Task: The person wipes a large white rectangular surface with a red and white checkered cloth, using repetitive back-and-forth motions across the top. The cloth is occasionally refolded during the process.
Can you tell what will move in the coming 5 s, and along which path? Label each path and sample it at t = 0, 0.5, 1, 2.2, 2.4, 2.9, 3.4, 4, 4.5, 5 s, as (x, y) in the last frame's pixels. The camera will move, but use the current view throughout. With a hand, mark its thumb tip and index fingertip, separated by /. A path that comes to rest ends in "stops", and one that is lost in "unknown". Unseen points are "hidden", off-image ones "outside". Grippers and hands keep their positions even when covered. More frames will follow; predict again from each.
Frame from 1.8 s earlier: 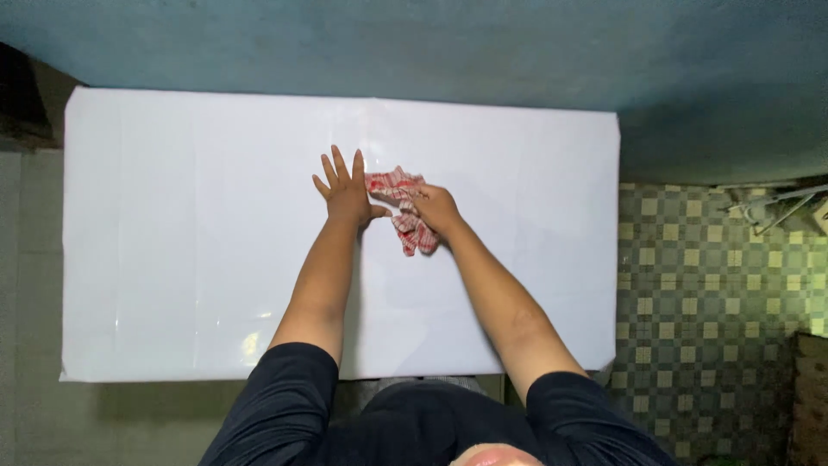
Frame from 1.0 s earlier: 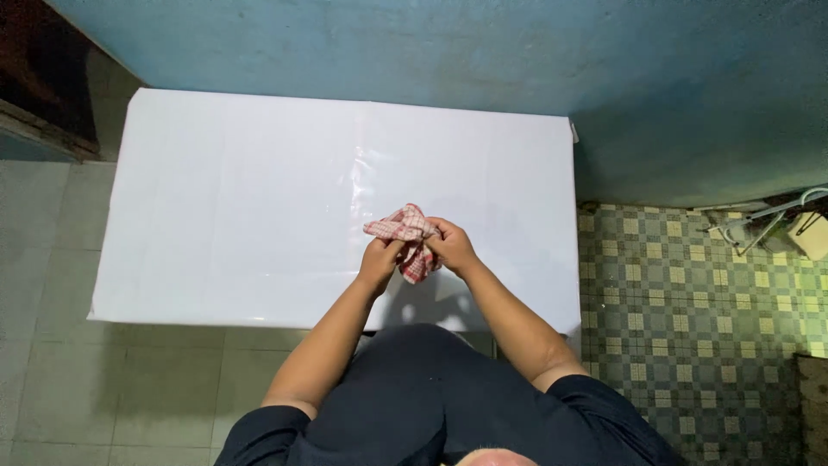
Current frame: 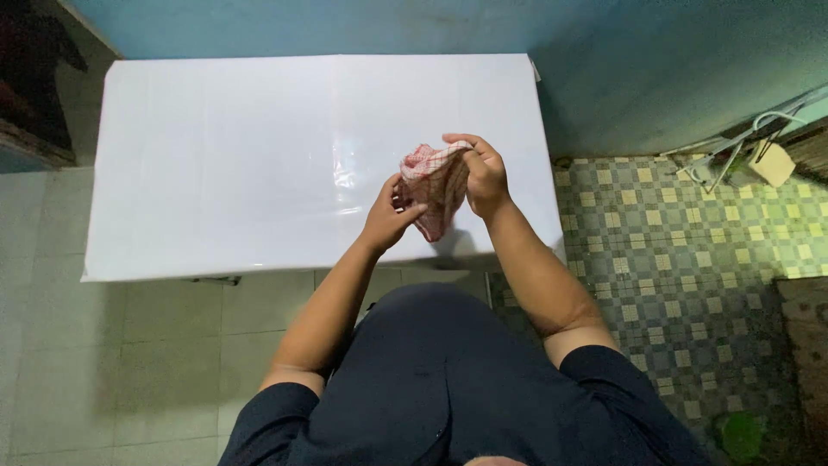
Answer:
red and white checkered cloth: (433, 186) (428, 213) (416, 210) (478, 210) (416, 229) (490, 210) (459, 217) (431, 232) (423, 226) (495, 218)
left hand: (428, 208)/(401, 172) (395, 241)/(385, 234) (402, 242)/(372, 219) (406, 247)/(374, 220) (402, 251)/(371, 214) (406, 247)/(372, 210) (405, 247)/(372, 210) (403, 250)/(371, 211) (394, 244)/(368, 211) (407, 250)/(373, 210)
right hand: (463, 156)/(450, 137) (443, 218)/(443, 199) (401, 241)/(404, 225) (458, 222)/(463, 212) (394, 250)/(400, 246) (471, 219)/(475, 210) (450, 226)/(456, 213) (425, 244)/(423, 244) (388, 241)/(385, 236) (475, 218)/(481, 210)

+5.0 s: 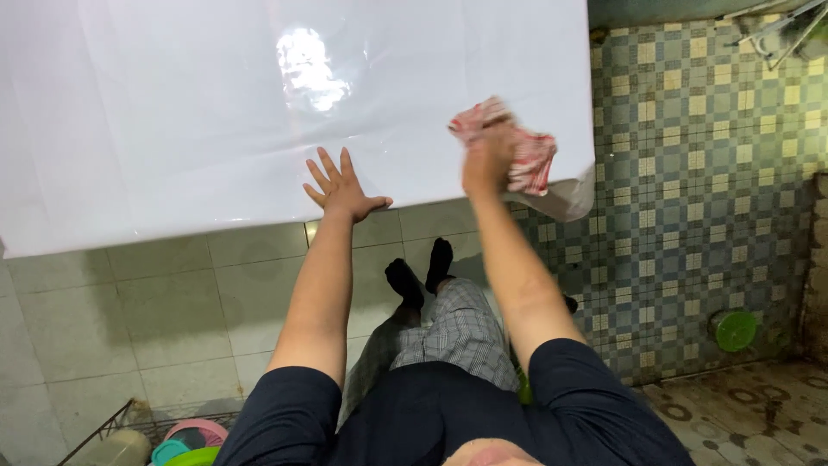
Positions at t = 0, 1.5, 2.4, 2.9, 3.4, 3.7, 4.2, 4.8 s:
red and white checkered cloth: (505, 145) (481, 132) (406, 163) (496, 149) (469, 171) (464, 192) (452, 269) (494, 157)
left hand: (390, 204)/(341, 151) (391, 201)/(337, 152) (383, 203)/(332, 154) (392, 201)/(335, 149) (384, 206)/(337, 153) (410, 221)/(382, 168) (425, 262)/(433, 256) (404, 216)/(395, 204)
right hand: (478, 145)/(487, 133) (441, 135)/(454, 112) (372, 194)/(364, 179) (466, 159)/(480, 137) (476, 188)/(464, 169) (465, 208)/(469, 187) (483, 281)/(478, 225) (504, 174)/(501, 148)

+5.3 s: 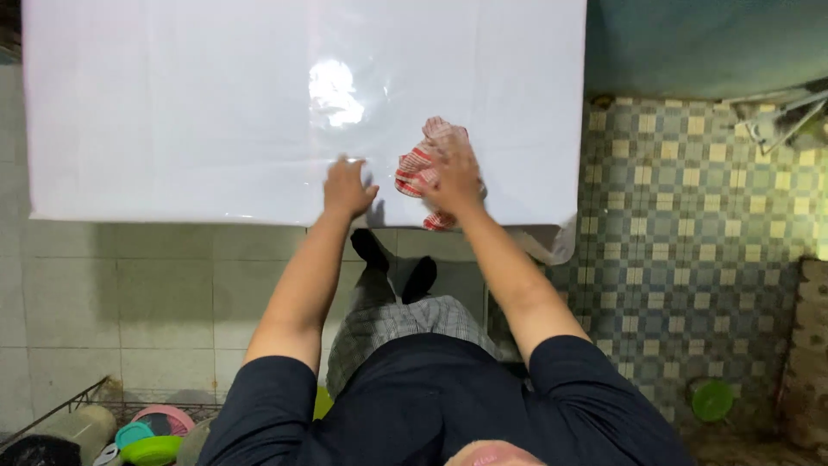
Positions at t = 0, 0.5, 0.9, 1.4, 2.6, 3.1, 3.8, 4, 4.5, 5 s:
red and white checkered cloth: (433, 168) (470, 126) (433, 127) (391, 152) (492, 108) (474, 110) (435, 106) (523, 92) (406, 99) (427, 99)
left hand: (377, 192)/(364, 164) (375, 190)/(343, 132) (373, 190)/(339, 132) (370, 191)/(339, 131) (375, 187)/(341, 129) (375, 173)/(342, 126) (378, 159)/(346, 104) stops
right hand: (420, 185)/(431, 148) (474, 112)/(467, 102) (362, 162)/(357, 147) (362, 159)/(364, 144) (466, 115)/(470, 101) (461, 126)/(463, 114) (435, 123)/(435, 115) (503, 105)/(510, 87) (410, 119)/(406, 114) (410, 102)/(402, 87)

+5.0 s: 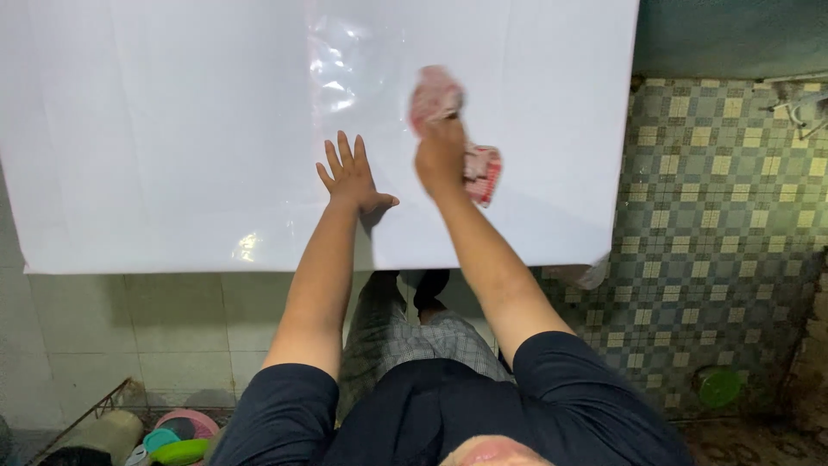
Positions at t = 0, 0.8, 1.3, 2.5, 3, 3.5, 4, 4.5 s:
red and white checkered cloth: (450, 132) (410, 123) (565, 110) (453, 254) (464, 290) (495, 309) (467, 266) (502, 197)
left hand: (395, 203)/(356, 140) (396, 205)/(350, 140) (397, 204)/(351, 140) (467, 278)/(433, 216) (467, 322)/(450, 287) (472, 347)/(459, 313) (461, 295)/(450, 263) (441, 231)/(436, 199)
right hand: (430, 136)/(421, 119) (387, 126)/(381, 114) (540, 129)/(548, 109) (469, 233)/(467, 209) (502, 299)/(492, 283) (547, 290)/(541, 278) (471, 310)/(505, 240) (528, 211)/(539, 182)

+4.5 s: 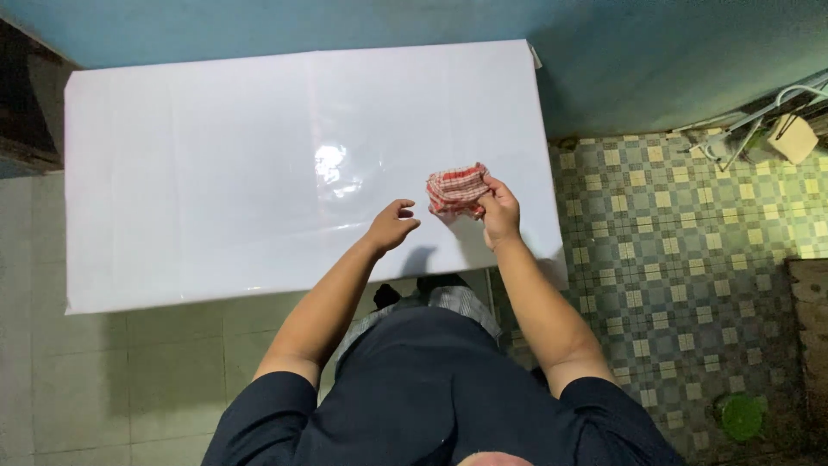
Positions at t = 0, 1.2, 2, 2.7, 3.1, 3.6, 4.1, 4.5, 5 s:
red and white checkered cloth: (458, 190) (390, 152) (402, 134) (375, 138) (460, 106) (440, 115) (364, 138) (481, 99) (403, 117)
left hand: (418, 223)/(411, 203) (372, 178)/(339, 135) (377, 176)/(341, 133) stops
right hand: (479, 197)/(482, 175) (364, 168)/(360, 148) (391, 143)/(397, 124) (380, 146)/(376, 134) (446, 126)/(454, 106) (452, 127)/(452, 107) (368, 154)/(362, 146) (474, 116)/(481, 98) (417, 126)/(414, 111)

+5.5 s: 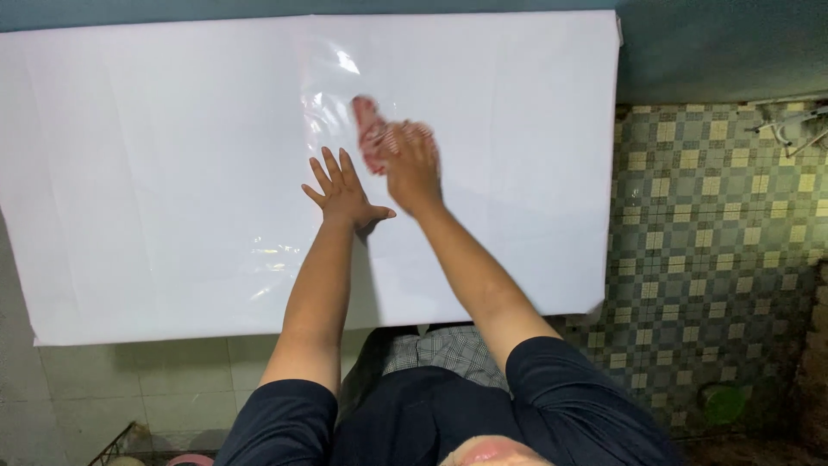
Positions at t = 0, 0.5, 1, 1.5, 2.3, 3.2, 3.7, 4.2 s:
red and white checkered cloth: (392, 141) (548, 103) (419, 131) (385, 121) (369, 147) (453, 272) (476, 284) (484, 217)
left hand: (392, 216)/(340, 152) (393, 218)/(347, 153) (395, 218)/(349, 156) (394, 216)/(347, 154) (392, 217)/(345, 156) (462, 321)/(435, 260) (440, 299)/(435, 263) (461, 240)/(452, 205)
right hand: (393, 158)/(389, 140) (529, 127)/(543, 109) (444, 147)/(433, 129) (386, 148)/(379, 129) (383, 165)/(367, 153) (468, 267)/(458, 265) (535, 273)/(543, 271) (489, 221)/(501, 187)

